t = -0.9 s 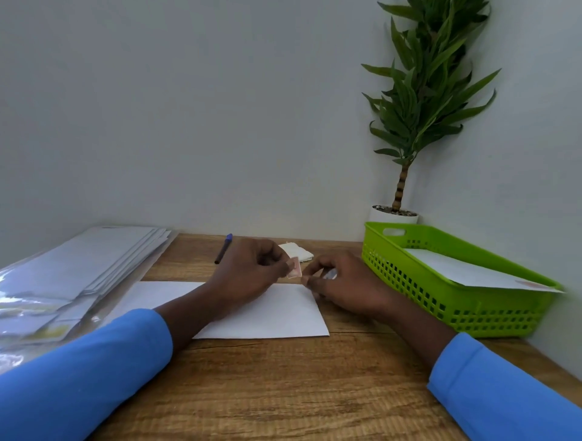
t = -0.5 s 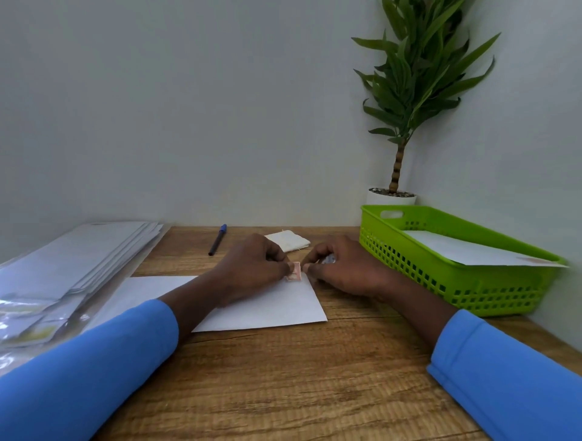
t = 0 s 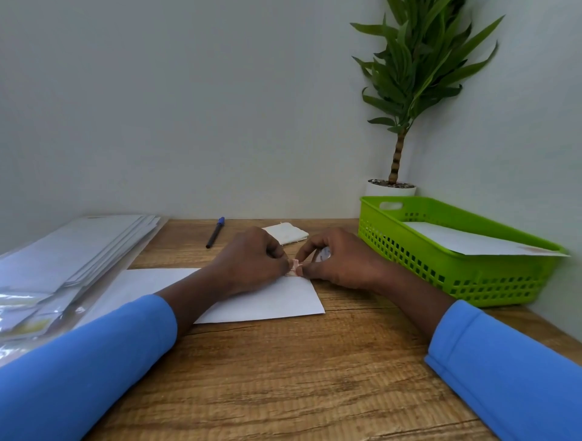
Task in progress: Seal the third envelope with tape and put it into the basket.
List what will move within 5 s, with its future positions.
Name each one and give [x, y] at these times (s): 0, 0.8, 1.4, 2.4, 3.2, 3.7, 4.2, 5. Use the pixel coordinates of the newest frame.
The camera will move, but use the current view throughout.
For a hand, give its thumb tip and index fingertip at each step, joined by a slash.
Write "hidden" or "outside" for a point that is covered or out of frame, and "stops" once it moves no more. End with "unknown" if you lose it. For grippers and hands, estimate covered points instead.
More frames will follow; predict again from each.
white envelope: [214, 298] [214, 298] [214, 298] [214, 298] [214, 298] [237, 303] [314, 295] [469, 238]
small red-printed piece of tape: [296, 267] [295, 270] [293, 270] [283, 270] [283, 270] hidden hidden hidden
roll of printed tape: [323, 255] [322, 254] hidden [257, 220] [188, 229] stops
left hand: [291, 261]/[289, 269] [291, 266]/[289, 259] [286, 269]/[291, 266] [228, 282]/[189, 271] [226, 281]/[194, 264] [238, 271]/[198, 261] [294, 250]/[285, 219] [314, 310]/[314, 285]
right hand: [295, 268]/[297, 260] [295, 269]/[293, 261] [293, 264]/[291, 262] [246, 231]/[245, 212] [208, 225]/[215, 216] [241, 303]/[269, 274] [315, 248]/[326, 235] [487, 182]/[501, 217]

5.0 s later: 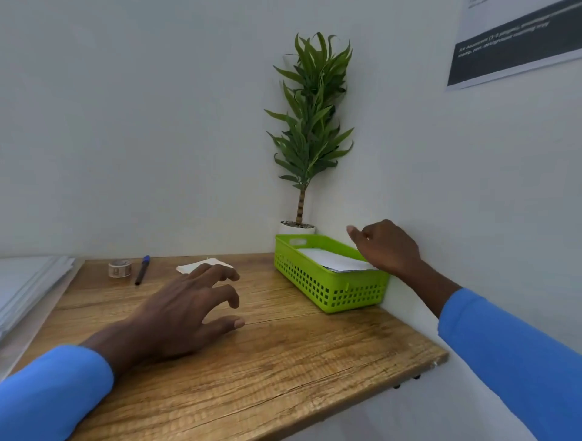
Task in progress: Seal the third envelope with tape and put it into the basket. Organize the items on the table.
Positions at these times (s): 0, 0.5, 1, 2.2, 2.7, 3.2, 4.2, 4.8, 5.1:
roll of printed tape: [120, 268] [120, 268] [118, 269] [186, 266] [271, 318] [317, 334] [313, 341] stops
black pen with blue cap: [142, 270] [142, 270] [142, 270] [269, 281] [407, 329] [395, 331] [340, 339] stops
folded white napkin: [202, 266] [202, 266] [202, 266] [202, 266] [202, 266] [202, 266] [202, 266] [194, 269] [201, 249]
left hand: [244, 319]/[242, 304] [231, 306]/[225, 299] [120, 273]/[111, 247] [188, 273]/[184, 270] [281, 329]/[269, 326] [333, 345]/[329, 315] [272, 289]/[261, 283] [222, 301]/[183, 290] [236, 303]/[201, 290]
right hand: [349, 227]/[359, 248] [334, 230]/[333, 236] [161, 274]/[164, 279] [290, 299]/[286, 300] [430, 341]/[426, 345] [417, 345]/[415, 353] [318, 286]/[324, 299] [195, 277]/[203, 262] [212, 251]/[208, 245]

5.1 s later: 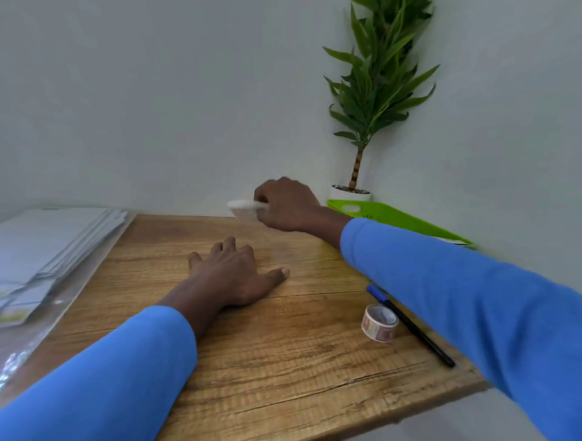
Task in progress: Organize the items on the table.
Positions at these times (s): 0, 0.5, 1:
folded white napkin: [249, 209] [432, 255] [476, 333]
left hand: [287, 270]/[248, 253] [347, 303]/[323, 275] [342, 301]/[320, 278]
right hand: [260, 213]/[257, 205] [464, 254]/[442, 241] [514, 352]/[477, 329]

